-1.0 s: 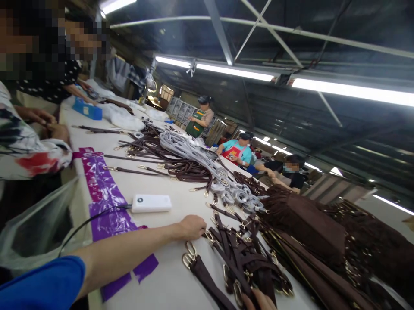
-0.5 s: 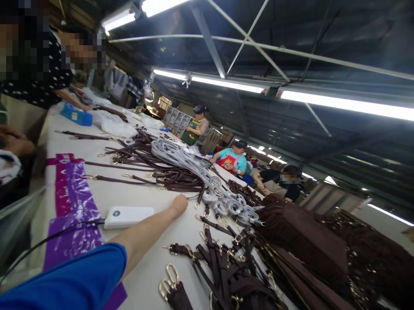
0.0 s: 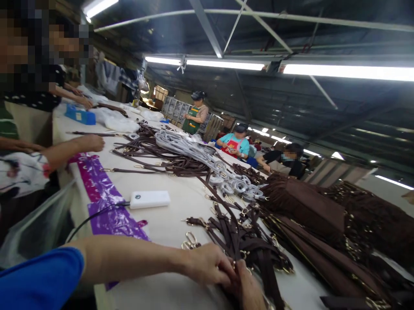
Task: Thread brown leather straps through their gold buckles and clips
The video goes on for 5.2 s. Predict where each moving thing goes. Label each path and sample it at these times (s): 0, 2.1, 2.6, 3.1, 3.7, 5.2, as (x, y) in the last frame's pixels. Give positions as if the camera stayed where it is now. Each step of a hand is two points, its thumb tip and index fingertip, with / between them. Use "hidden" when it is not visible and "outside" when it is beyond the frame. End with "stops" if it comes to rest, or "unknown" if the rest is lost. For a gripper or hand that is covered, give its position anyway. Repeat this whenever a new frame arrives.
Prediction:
long brown leather strap: (230, 226) (209, 231) (203, 211) (218, 250) outside hidden
short brown strap with gold buckle: hidden hidden hidden hidden (217, 239) (223, 246)
left hand: (225, 278)/(238, 285) (210, 210)/(220, 224) (187, 188)/(196, 191) (232, 266)/(230, 286) (202, 219)/(211, 221) (207, 233)/(202, 239)

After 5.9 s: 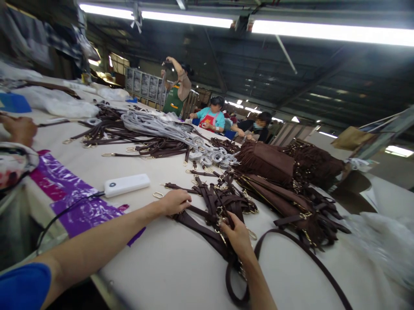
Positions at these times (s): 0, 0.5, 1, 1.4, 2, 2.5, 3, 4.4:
long brown leather strap: (238, 293) (232, 259) (214, 237) (212, 264) (202, 287) (173, 281) (168, 281) (178, 271)
short brown strap with gold buckle: (201, 213) (186, 192) (179, 191) (192, 217) (190, 239) (196, 231) (195, 233) (198, 228)
left hand: (190, 205)/(191, 206) (204, 199)/(206, 204) (199, 196)/(204, 197) (208, 221)/(209, 225) (210, 242)/(215, 249) (204, 246)/(208, 240) (203, 238)/(208, 241) (202, 223)/(207, 226)
right hand: (221, 222)/(222, 213) (226, 215)/(223, 211) (209, 219)/(208, 209) (211, 217)/(215, 204) (243, 209)/(234, 215) (218, 219)/(214, 225) (212, 218)/(211, 222) (210, 218)/(207, 217)

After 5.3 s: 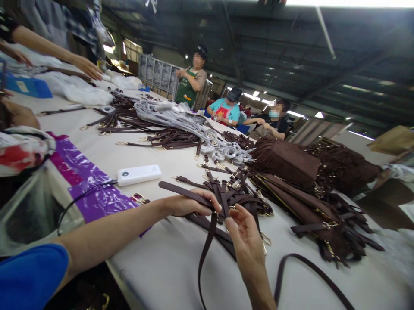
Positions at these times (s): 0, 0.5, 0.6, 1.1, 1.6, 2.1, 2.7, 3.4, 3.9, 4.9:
long brown leather strap: (202, 258) (205, 211) (207, 212) (214, 233) (221, 235) (218, 235) (212, 227) (212, 227) (210, 225) (211, 223)
short brown strap with gold buckle: (206, 211) (202, 216) (205, 224) (205, 228) (208, 219) (209, 220) (205, 215) (204, 215) (204, 214) (205, 211)
left hand: (213, 218)/(219, 213) (207, 225)/(214, 217) (208, 233)/(215, 226) (210, 246)/(213, 238) (213, 234)/(214, 223) (214, 237)/(215, 225) (213, 234)/(213, 222) (212, 231)/(211, 222) (210, 230)/(211, 221) (213, 227)/(213, 216)
right hand: (228, 219)/(234, 207) (232, 225)/(229, 225) (232, 221)/(227, 216) (218, 229)/(212, 231) (226, 228)/(231, 244) (221, 227)/(226, 244) (216, 221)/(218, 238) (215, 223)/(218, 239) (212, 218)/(212, 234) (216, 217)/(215, 229)

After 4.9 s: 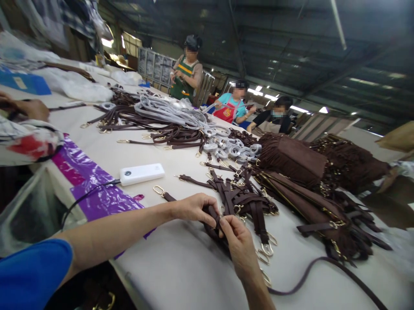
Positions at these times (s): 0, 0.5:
long brown leather strap: (217, 224) (224, 246)
short brown strap with gold buckle: (211, 212) (225, 220)
left hand: (220, 229)/(219, 217) (218, 219)/(216, 204)
right hand: (223, 219)/(222, 230) (223, 223)/(224, 217)

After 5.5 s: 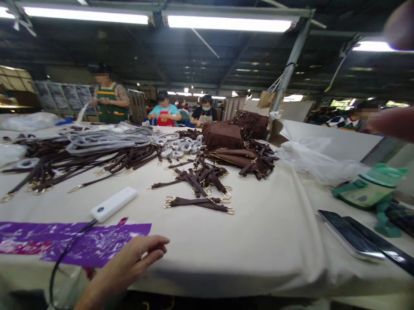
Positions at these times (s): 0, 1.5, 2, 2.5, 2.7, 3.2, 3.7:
small bunch of short brown straps: (197, 203) (197, 203) (197, 203) (197, 203) (196, 202) (182, 200) (191, 199)
left hand: (162, 252)/(168, 245) (119, 231)/(119, 225) (129, 227)/(129, 224) (180, 194)/(186, 191) (185, 204)/(186, 199) (186, 188)/(187, 187) (219, 178)/(217, 174)

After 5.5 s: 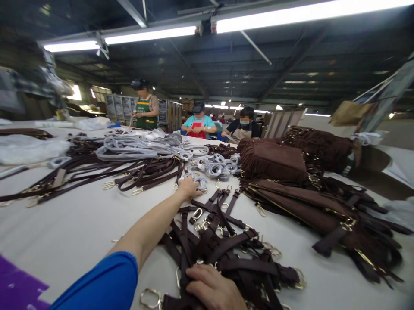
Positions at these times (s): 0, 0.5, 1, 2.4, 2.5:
pile of short brown buckle straps: (223, 250) (220, 275) (213, 293) (212, 267) (212, 267)
coiled grey strap: (190, 180) (161, 208) (144, 221) (144, 221) (147, 221)
coiled grey strap: (201, 183) (177, 216) (173, 217) stops
left hand: (204, 193)/(197, 186) (170, 224)/(172, 217) outside (152, 197)/(150, 196) (155, 220)/(152, 209)
right hand: (193, 299)/(186, 295) outside (232, 301)/(224, 303) (213, 302)/(210, 302) (212, 302)/(210, 302)

